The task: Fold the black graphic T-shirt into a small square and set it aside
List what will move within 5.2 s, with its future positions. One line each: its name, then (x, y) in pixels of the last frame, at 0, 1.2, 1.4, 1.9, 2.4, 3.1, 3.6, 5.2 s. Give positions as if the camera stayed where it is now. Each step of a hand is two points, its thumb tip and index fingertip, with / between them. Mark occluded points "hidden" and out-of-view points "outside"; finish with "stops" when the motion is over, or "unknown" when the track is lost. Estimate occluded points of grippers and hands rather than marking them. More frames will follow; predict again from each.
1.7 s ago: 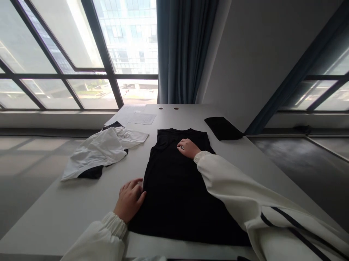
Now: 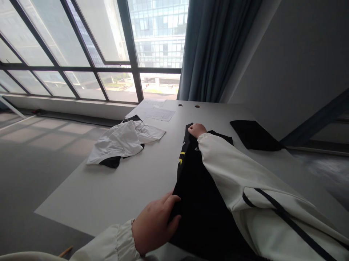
black graphic T-shirt: (199, 188) (208, 187) (206, 182) (206, 182) (206, 182) (206, 182) (206, 182) (206, 178)
left hand: (175, 217)/(181, 201) (197, 215)/(203, 195) (198, 218)/(204, 198) (193, 209)/(199, 188) (192, 211)/(197, 192) (177, 235)/(197, 211) (208, 230)/(211, 224) (233, 239)/(228, 237)
right hand: (190, 129)/(190, 132) (195, 139)/(198, 134) (195, 138)/(198, 133) (193, 135)/(195, 130) (200, 136)/(203, 130) (233, 162)/(228, 155) (237, 163)/(230, 157) unknown

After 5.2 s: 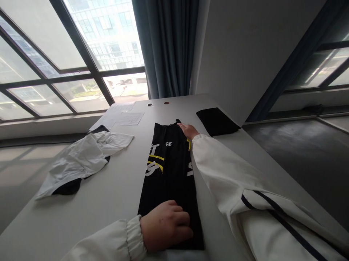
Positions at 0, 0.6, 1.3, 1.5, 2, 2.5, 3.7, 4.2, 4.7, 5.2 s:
black graphic T-shirt: (171, 178) (168, 176) (166, 173) (167, 173) (167, 173) (167, 173) (162, 181) (163, 180) (163, 176) (162, 177)
left hand: (191, 235)/(188, 234) (172, 234)/(175, 223) (175, 226)/(179, 199) (170, 208)/(170, 184) (166, 173)/(166, 160) (168, 160)/(169, 150) (131, 223)/(147, 217) (144, 214)/(148, 213) (146, 208)/(154, 189) (145, 205)/(154, 197)

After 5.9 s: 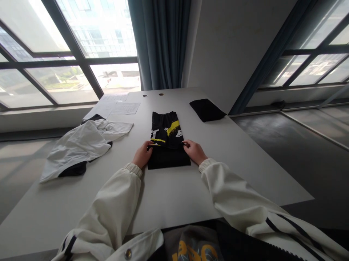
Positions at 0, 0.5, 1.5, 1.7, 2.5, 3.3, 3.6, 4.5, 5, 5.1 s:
black graphic T-shirt: (167, 141) (167, 139) (167, 140) (167, 147) (169, 164) (168, 153) (168, 152) (169, 162) stops
left hand: (152, 148)/(153, 143) (153, 144)/(154, 142) (161, 152)/(160, 143) (161, 161)/(160, 151) (154, 134)/(153, 128) (149, 124)/(149, 119) (149, 127)/(146, 126) (151, 146)/(153, 145) (145, 143)/(148, 138) (148, 142)/(150, 138)
right hand: (183, 146)/(181, 144) (185, 146)/(185, 147) (173, 156)/(173, 145) (175, 166)/(173, 153) (175, 135)/(174, 131) (179, 121)/(177, 117) (180, 126)/(179, 122) (184, 143)/(178, 144) (184, 138)/(178, 131) (182, 137)/(177, 133)

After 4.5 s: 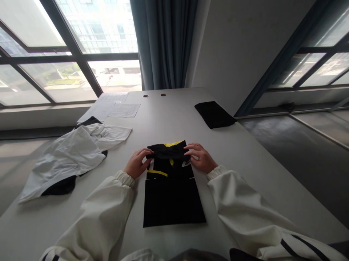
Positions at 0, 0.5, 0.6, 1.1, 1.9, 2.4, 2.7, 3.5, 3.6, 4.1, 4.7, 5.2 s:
left hand: (151, 158)/(153, 157) (144, 154)/(148, 147) (148, 151)/(150, 146) (147, 146)/(149, 146) (166, 155)/(166, 145) (152, 150)/(149, 142) (159, 190)/(163, 174) (148, 203)/(160, 199) (150, 201)/(158, 198) (151, 159)/(150, 166) (162, 161)/(162, 154) (170, 168)/(169, 159)
right hand: (190, 156)/(182, 157) (189, 149)/(182, 141) (186, 147)/(181, 142) (188, 145)/(185, 146) (174, 155)/(175, 143) (179, 154)/(181, 143) (185, 190)/(177, 172) (200, 198)/(193, 198) (201, 198)/(196, 197) (187, 159)/(191, 167) (185, 162)/(185, 157) (177, 166)/(178, 158)

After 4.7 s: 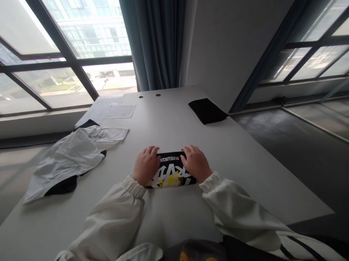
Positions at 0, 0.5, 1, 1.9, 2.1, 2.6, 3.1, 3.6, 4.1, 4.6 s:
left hand: (159, 156)/(159, 150) (167, 163)/(166, 155) (164, 160)/(162, 160) (160, 166)/(156, 154) (153, 170)/(152, 156) (147, 188)/(160, 179) (147, 171)/(152, 168) (148, 158)/(151, 157) (163, 167)/(160, 156) (155, 163)/(151, 154)
right hand: (181, 156)/(181, 151) (173, 161)/(174, 154) (178, 160)/(176, 156) (176, 161)/(176, 149) (179, 162)/(176, 151) (190, 176)/(178, 168) (190, 164)/(185, 163) (185, 151)/(183, 146) (173, 169)/(173, 155) (185, 161)/(187, 150)

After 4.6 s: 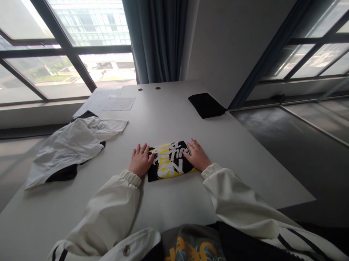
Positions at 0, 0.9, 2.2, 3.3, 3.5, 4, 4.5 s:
black graphic T-shirt: (171, 160) (170, 161) (166, 142) (171, 157) (172, 158) (172, 164) (172, 163)
left hand: (153, 154)/(150, 146) (153, 153)/(149, 146) (139, 151)/(142, 150) (154, 147)/(155, 140) (155, 144)/(156, 143) (157, 147)/(158, 148) (167, 147)/(166, 148)
right hand: (183, 153)/(185, 143) (183, 152)/(181, 145) (190, 143)/(186, 142) (184, 150)/(185, 140) (184, 145)/(183, 137) (184, 146)/(182, 145) (182, 155)/(178, 143)

